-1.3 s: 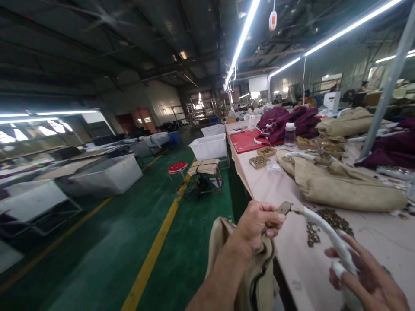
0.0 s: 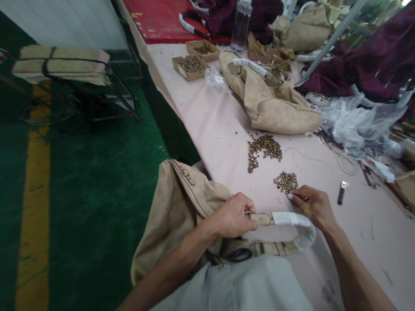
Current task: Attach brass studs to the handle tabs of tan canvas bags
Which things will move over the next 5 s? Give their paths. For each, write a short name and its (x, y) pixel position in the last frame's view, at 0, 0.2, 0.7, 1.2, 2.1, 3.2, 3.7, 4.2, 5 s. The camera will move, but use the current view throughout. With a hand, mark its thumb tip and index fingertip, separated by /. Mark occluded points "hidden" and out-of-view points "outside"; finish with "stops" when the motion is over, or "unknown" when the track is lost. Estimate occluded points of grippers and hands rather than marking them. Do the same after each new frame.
tan canvas bag with white-wrapped handle: (185, 220) (183, 221) (180, 223) (182, 222) (181, 223) (174, 233) (177, 232) (176, 234) (163, 250)
left hand: (255, 227)/(255, 225) (257, 228)/(256, 222) (261, 228)/(256, 223) (262, 226)/(257, 224) (264, 231)/(260, 224) (252, 233)/(249, 216) (243, 230)/(241, 228) (238, 230)/(229, 215) (233, 244)/(220, 218)
right hand: (293, 197)/(291, 197) (296, 199)/(294, 199) (283, 218)/(281, 215) (271, 224)/(267, 221) (271, 223)/(270, 222) (263, 227)/(264, 223) (257, 219)/(256, 217) (227, 199)/(235, 173) (272, 202)/(281, 176)

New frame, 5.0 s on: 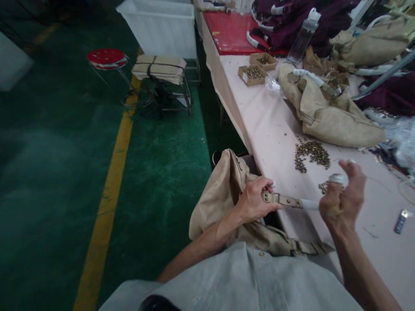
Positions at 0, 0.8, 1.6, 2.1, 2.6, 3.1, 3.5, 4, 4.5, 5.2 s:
tan canvas bag with white-wrapped handle: (227, 199) (228, 211) (197, 254) (232, 246) outside (281, 256) (283, 237) (271, 227) (269, 234) (262, 236)
left hand: (283, 210)/(273, 188) (272, 253)/(253, 239) (213, 193)/(204, 198) (225, 206)/(221, 180) (282, 294)/(264, 240) (311, 216)/(298, 217) (303, 202)/(292, 205) (293, 201)/(287, 204) (291, 206)/(288, 205) (286, 206)/(286, 204)
right hand: (331, 181)/(343, 162) (308, 152)/(306, 143) (235, 203)/(231, 169) (248, 165)/(240, 178) (311, 223)/(290, 237) (313, 213)/(310, 225) (310, 175)/(305, 172) (303, 177)/(303, 181) (303, 181)/(302, 182) (292, 211)/(287, 205)

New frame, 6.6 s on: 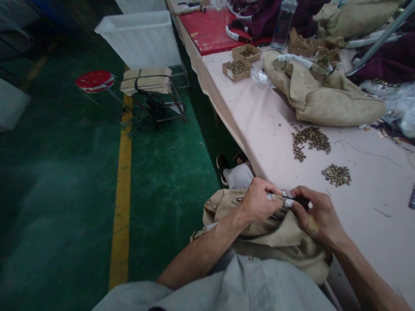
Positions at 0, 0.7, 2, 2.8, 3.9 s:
left hand: (283, 205)/(285, 201) (302, 208)/(295, 216) (304, 209)/(301, 209) (306, 218)/(308, 218) (308, 225)/(308, 228)
right hand: (294, 203)/(292, 200) (309, 221)/(309, 220) (336, 188)/(338, 190) (317, 217)/(321, 221) (320, 224)/(320, 217)

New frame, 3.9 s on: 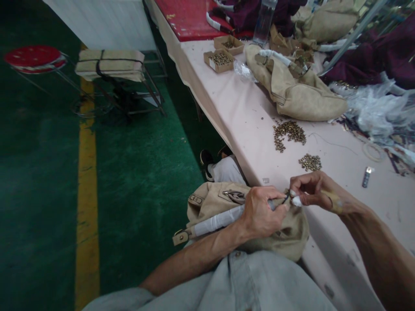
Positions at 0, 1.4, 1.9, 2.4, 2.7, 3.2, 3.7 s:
tan canvas bag with white-wrapped handle: (250, 223) (253, 225) (254, 224) (247, 232) (244, 233) (240, 236) (242, 246)
left hand: (287, 207)/(287, 210) (270, 201)/(262, 199) (263, 191)/(259, 190) (257, 198)/(254, 183) (256, 201)/(251, 184) (258, 204)/(262, 191) (260, 212)/(257, 198)
right hand: (297, 204)/(297, 200) (281, 199)/(281, 199) (279, 170)/(280, 152) (252, 165)/(260, 146) (247, 168)/(256, 148) (282, 193)/(281, 179) (273, 207)/(268, 202)

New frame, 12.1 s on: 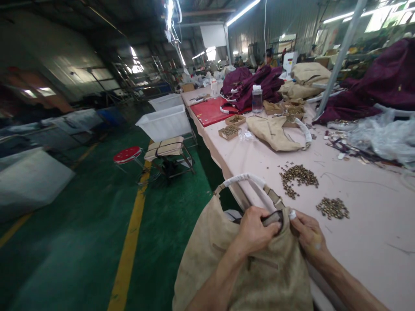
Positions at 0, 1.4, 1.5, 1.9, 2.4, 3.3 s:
tan canvas bag with white-wrapped handle: (240, 263) (239, 275) (234, 270) (232, 261) (232, 272) (231, 277)
left hand: (277, 225)/(264, 230) (289, 216)/(290, 220) (296, 223)/(297, 227) (291, 221)/(295, 227) (286, 226)/(291, 234) (283, 227)/(284, 224)
right hand: (290, 214)/(284, 220) (287, 242)/(290, 242) (289, 242)/(291, 241) (309, 198)/(306, 194) unknown

